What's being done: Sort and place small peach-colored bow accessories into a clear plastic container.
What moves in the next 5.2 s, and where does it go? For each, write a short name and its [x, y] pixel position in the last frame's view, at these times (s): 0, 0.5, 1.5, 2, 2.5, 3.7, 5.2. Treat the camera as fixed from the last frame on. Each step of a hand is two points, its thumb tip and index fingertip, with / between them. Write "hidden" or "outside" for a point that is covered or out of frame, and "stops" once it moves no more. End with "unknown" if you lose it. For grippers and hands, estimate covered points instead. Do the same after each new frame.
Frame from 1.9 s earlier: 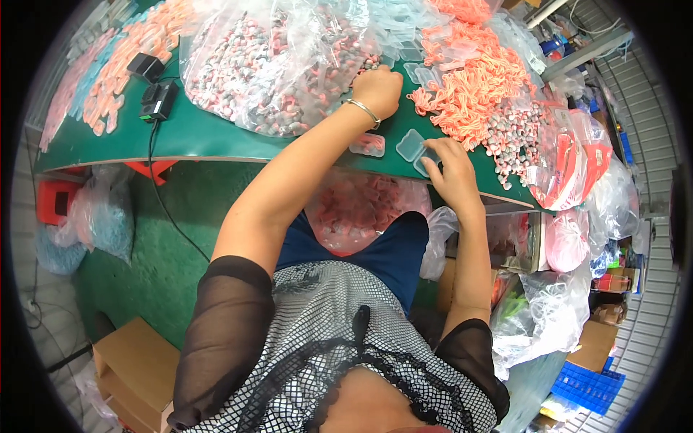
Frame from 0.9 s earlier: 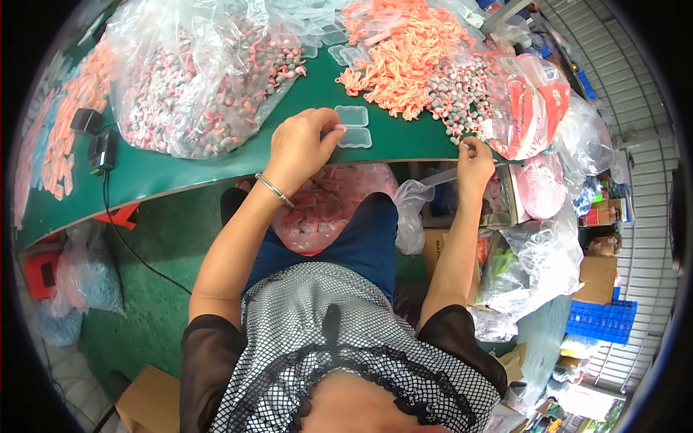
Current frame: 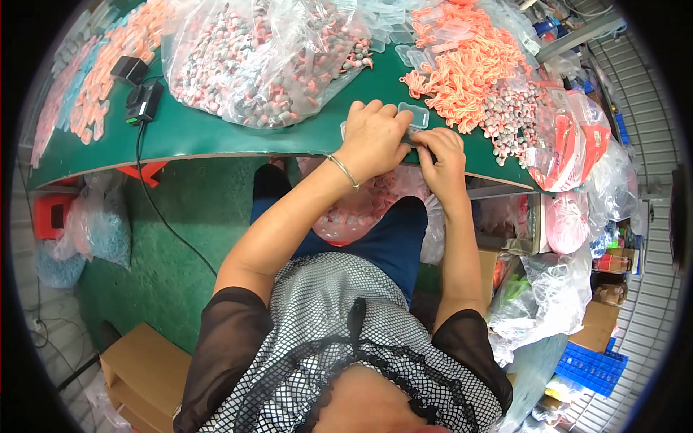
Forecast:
clear hinged plastic case: [413, 126] [411, 128] [408, 127] [409, 129] [411, 133] [376, 209] hidden
clear hinged plastic case: hidden hidden hidden hidden hidden [407, 104] [400, 117]
peach cord bow: hidden [445, 116] [412, 133] [413, 135] [414, 132] [382, 207] hidden
left hand: [404, 145]/[404, 124] [397, 148]/[406, 133] [392, 149]/[399, 124] [395, 148]/[403, 126] [402, 137]/[400, 124] [374, 212]/[383, 192] [375, 78]/[372, 76]
right hand: [421, 144]/[418, 137] [436, 110]/[432, 104] [421, 142]/[423, 132] [423, 119]/[423, 106] [415, 144]/[418, 126] [419, 120]/[421, 114] [442, 137]/[444, 130]

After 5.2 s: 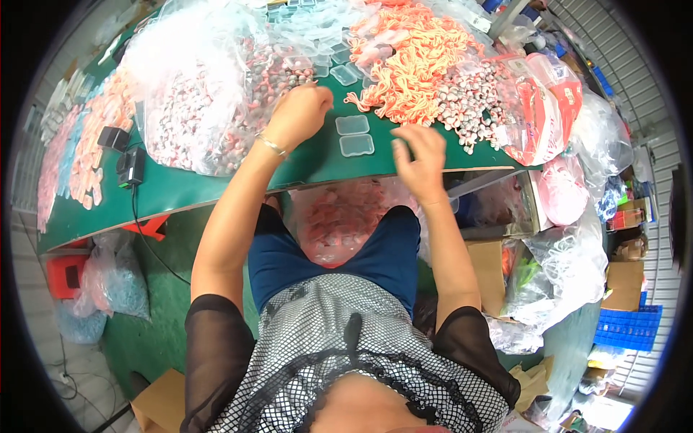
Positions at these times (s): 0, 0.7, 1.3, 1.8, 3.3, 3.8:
clear hinged plastic case: [354, 135] [354, 135] [354, 135] [353, 138] [348, 152] [346, 145]
gray and pink earplug: hidden hidden [365, 143] [360, 148] [355, 157] hidden
left hand: [325, 103]/[322, 101] [324, 131]/[321, 126] [356, 147]/[350, 144] [354, 162]/[348, 137] [346, 165]/[339, 135] [342, 155]/[333, 147]
right hand: [401, 142]/[400, 135] [433, 130]/[434, 121] [369, 144]/[374, 141] [373, 131]/[375, 129] [362, 149]/[359, 134] [353, 147]/[348, 134]

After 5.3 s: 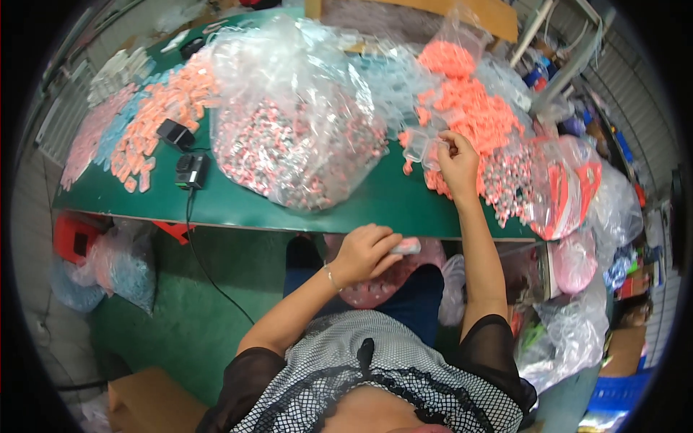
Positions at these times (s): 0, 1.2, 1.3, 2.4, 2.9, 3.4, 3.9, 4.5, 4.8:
clear hinged plastic case: [424, 150] [414, 201] [412, 200] [416, 199] [416, 199] [417, 202] [410, 209] stops
peach cord bow: hidden [427, 183] [427, 183] [427, 183] [427, 183] [424, 183] [421, 184] [419, 195] [404, 216]
gray and pink earplug: hidden hidden hidden [474, 210] [431, 211] [408, 219] stops
left hand: [398, 257]/[399, 239] [364, 155]/[363, 152] [363, 153]/[361, 151] [382, 201]/[384, 195] [415, 212]/[412, 205] [416, 223]/[413, 202] [405, 229]/[405, 208] [398, 233]/[400, 209] [398, 233]/[399, 209]
right hand: [442, 147]/[440, 137] [429, 201]/[429, 198] [428, 202]/[428, 198] [473, 211]/[477, 208] [431, 211]/[432, 203] [433, 198]/[431, 192] [426, 187]/[430, 181] [420, 201]/[421, 195] [412, 218]/[413, 209]

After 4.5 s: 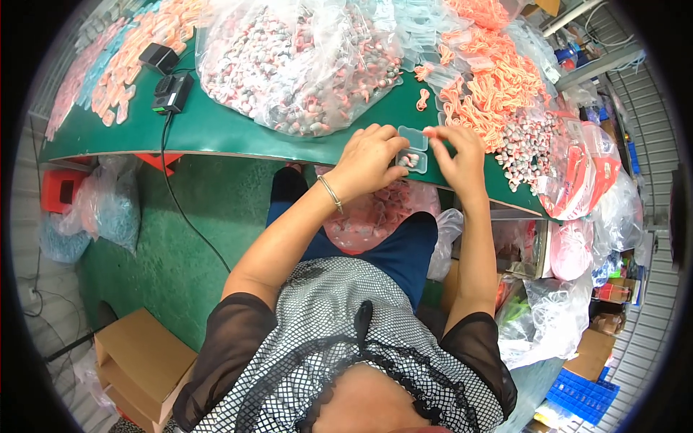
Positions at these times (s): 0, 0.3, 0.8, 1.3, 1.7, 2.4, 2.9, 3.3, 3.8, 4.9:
clear hinged plastic case: hidden hidden hidden hidden hidden [436, 132] [428, 147] stops
peach cord bow: [432, 133] [411, 153] [416, 152] [416, 160] [402, 148] stops
peach cord bow: [422, 100] [422, 100] [422, 100] [422, 100] [422, 100] [426, 95] [404, 119] [401, 118] stops
left hand: [400, 173]/[406, 146] [400, 172]/[405, 146] [403, 173]/[407, 138] [408, 165]/[410, 147] [389, 160]/[391, 143] [415, 106]/[414, 101] [393, 120]/[394, 113] [411, 135]/[413, 119] [389, 153]/[391, 138] [370, 90]/[377, 84]
right hand: [430, 141]/[432, 135] [418, 158]/[421, 148] [428, 148]/[431, 137] [419, 168]/[424, 152] [431, 133]/[439, 122] [436, 151]/[442, 150] [433, 166]/[437, 161] [483, 178]/[486, 174] [504, 182]/[511, 177] [504, 186]/[507, 181]

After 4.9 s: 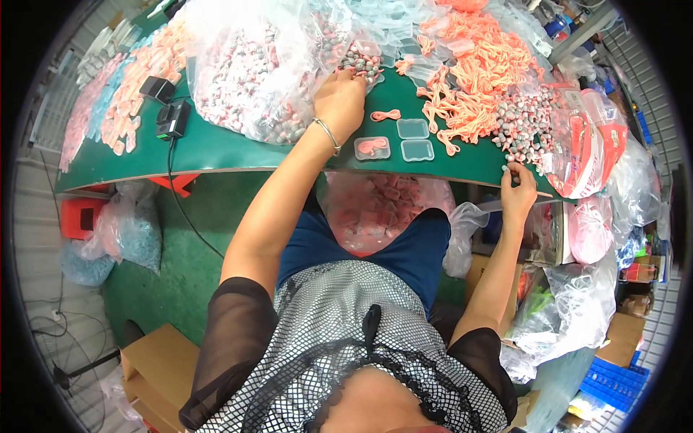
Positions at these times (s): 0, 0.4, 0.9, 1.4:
gray and pink earplug: [506, 168] [497, 167] [457, 155] hidden
left hand: [354, 92]/[359, 85] [360, 79]/[365, 70] [405, 112]/[406, 110] [413, 155]/[416, 148]
right hand: [508, 171]/[511, 165] [502, 171]/[503, 165] [464, 162]/[464, 155] [435, 152]/[429, 146]

